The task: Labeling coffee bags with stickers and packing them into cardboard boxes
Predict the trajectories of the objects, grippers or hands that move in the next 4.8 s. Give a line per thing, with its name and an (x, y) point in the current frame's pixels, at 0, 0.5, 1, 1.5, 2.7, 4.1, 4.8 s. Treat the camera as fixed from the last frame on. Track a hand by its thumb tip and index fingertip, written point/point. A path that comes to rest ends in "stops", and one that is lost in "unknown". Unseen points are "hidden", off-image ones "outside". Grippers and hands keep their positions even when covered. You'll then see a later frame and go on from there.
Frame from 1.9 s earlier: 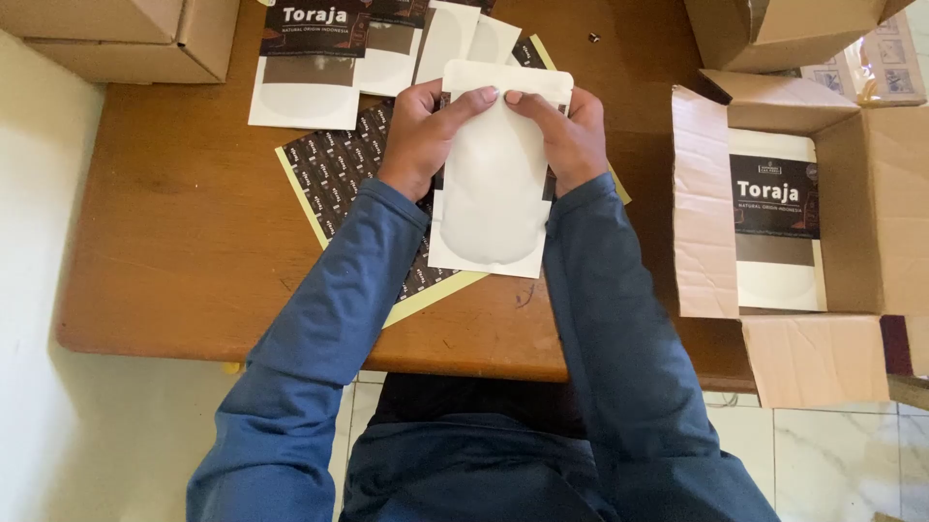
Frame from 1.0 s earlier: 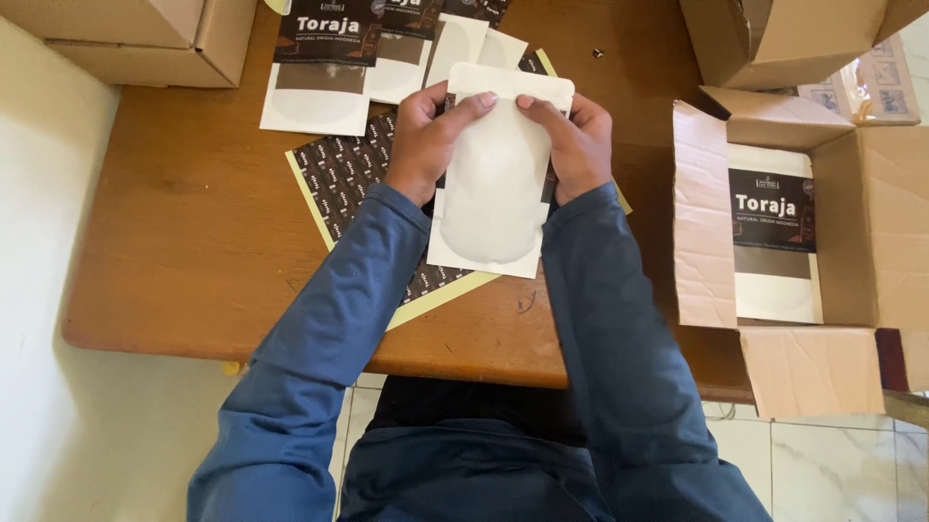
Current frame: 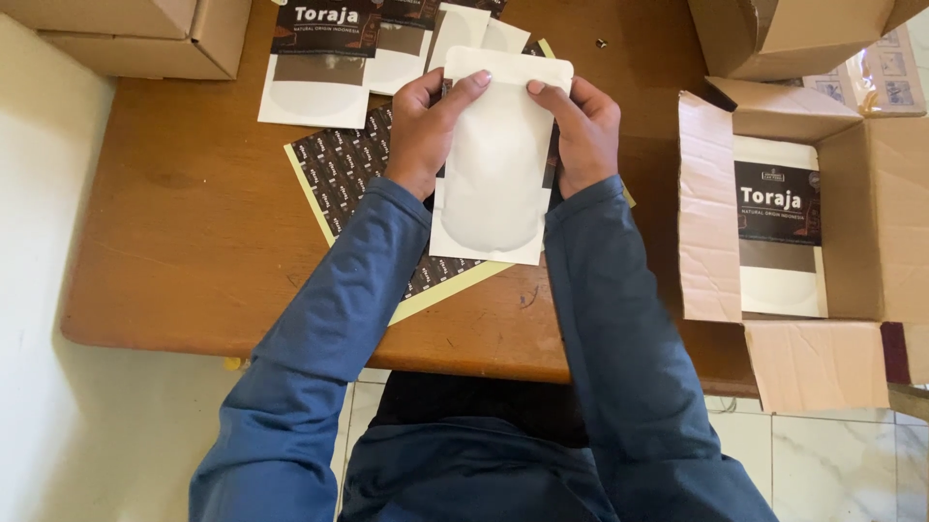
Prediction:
left hand: (485, 78)/(486, 82) (481, 76)/(481, 77) (481, 72)/(483, 77) (471, 68)/(458, 96) (458, 60)/(443, 90) (469, 71)/(459, 102) (473, 74)/(469, 100)
right hand: (533, 85)/(530, 86) (532, 87)/(533, 78) (546, 74)/(546, 93) (560, 74)/(559, 86) (562, 73)/(562, 95) (552, 75)/(547, 85) (537, 81)/(531, 85)

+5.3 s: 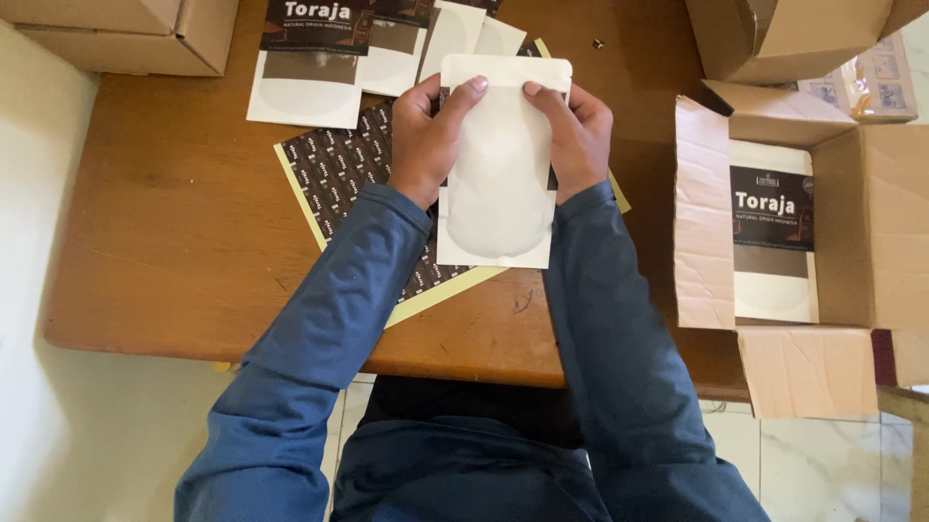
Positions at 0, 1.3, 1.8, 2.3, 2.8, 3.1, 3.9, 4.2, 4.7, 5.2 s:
left hand: (479, 80)/(481, 99) (493, 93)/(485, 114) (498, 101)/(498, 104) (513, 93)/(496, 107) (509, 85)/(496, 105) (504, 83)/(490, 104) (493, 86)/(491, 101) (490, 90)/(488, 103) (483, 79)/(486, 101) (479, 78)/(486, 92)
right hand: (528, 85)/(525, 96) (523, 95)/(523, 103) (517, 99)/(521, 108) (507, 97)/(515, 106) (507, 93)/(518, 101) (505, 94)/(516, 102) (510, 90)/(523, 104) (512, 92)/(529, 105) (519, 91)/(531, 101) (521, 93)/(532, 101)

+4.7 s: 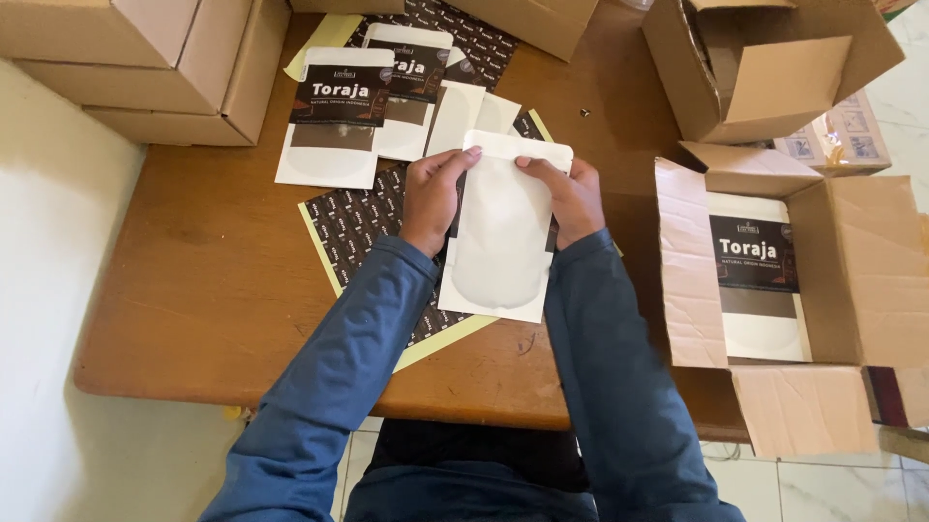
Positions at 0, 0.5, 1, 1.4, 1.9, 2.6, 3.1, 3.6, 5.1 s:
left hand: (484, 148)/(487, 166) (480, 147)/(486, 158) (481, 160)/(480, 173) (490, 162)/(485, 175) (502, 161)/(493, 178) (485, 158)/(482, 167) (482, 150)/(477, 158) (474, 147)/(471, 155) (487, 156)/(492, 158)

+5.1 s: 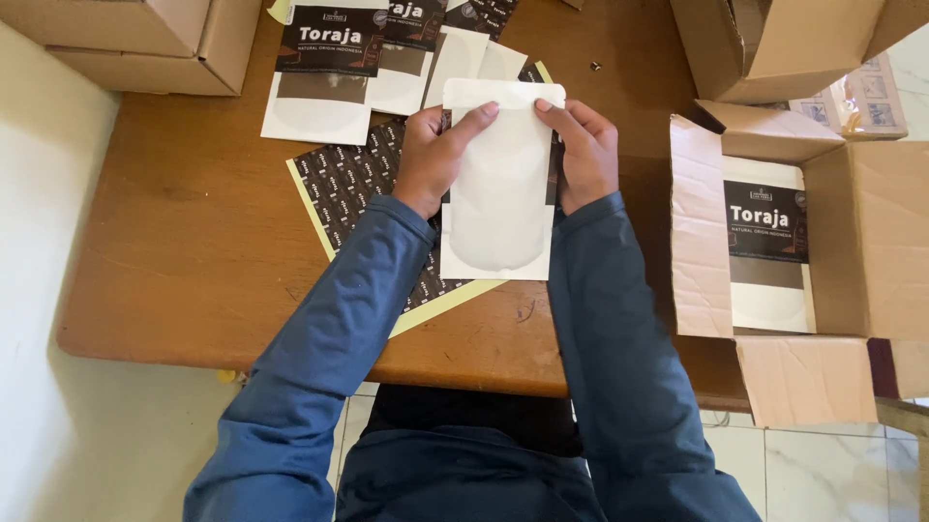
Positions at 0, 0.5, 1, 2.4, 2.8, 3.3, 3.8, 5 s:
left hand: (493, 108)/(497, 111) (488, 105)/(489, 109) (507, 98)/(494, 120) (512, 103)/(496, 122) (509, 104)/(493, 123) (500, 98)/(483, 106) outside (481, 87)/(475, 121)
right hand: (538, 104)/(544, 129) (536, 109)/(546, 126) (534, 111)/(537, 118) (530, 114)/(536, 121) (518, 111)/(525, 117) (505, 100)/(511, 107) (503, 95)/(502, 96) (499, 88)/(508, 98)

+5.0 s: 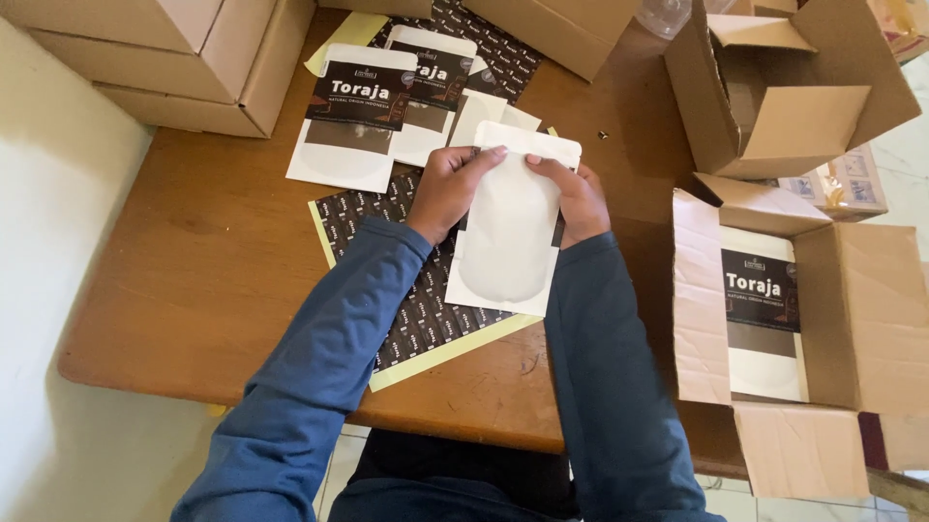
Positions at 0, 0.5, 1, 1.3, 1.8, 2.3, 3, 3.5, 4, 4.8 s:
left hand: (503, 152)/(495, 182) (496, 149)/(498, 170) (502, 154)/(503, 173) (509, 158)/(499, 183) (515, 154)/(510, 173) (514, 159)/(507, 172) (512, 167)/(504, 169) (516, 160)/(502, 165) (526, 161)/(501, 175) (514, 149)/(502, 159)
right hand: (520, 155)/(527, 164) (521, 158)/(527, 167) (521, 161)/(528, 168) (519, 162)/(527, 168) (517, 162)/(525, 168) (515, 163)/(525, 166) (520, 164)/(528, 167) (523, 163)/(527, 168) (519, 164)/(525, 167) (542, 159)/(546, 163)

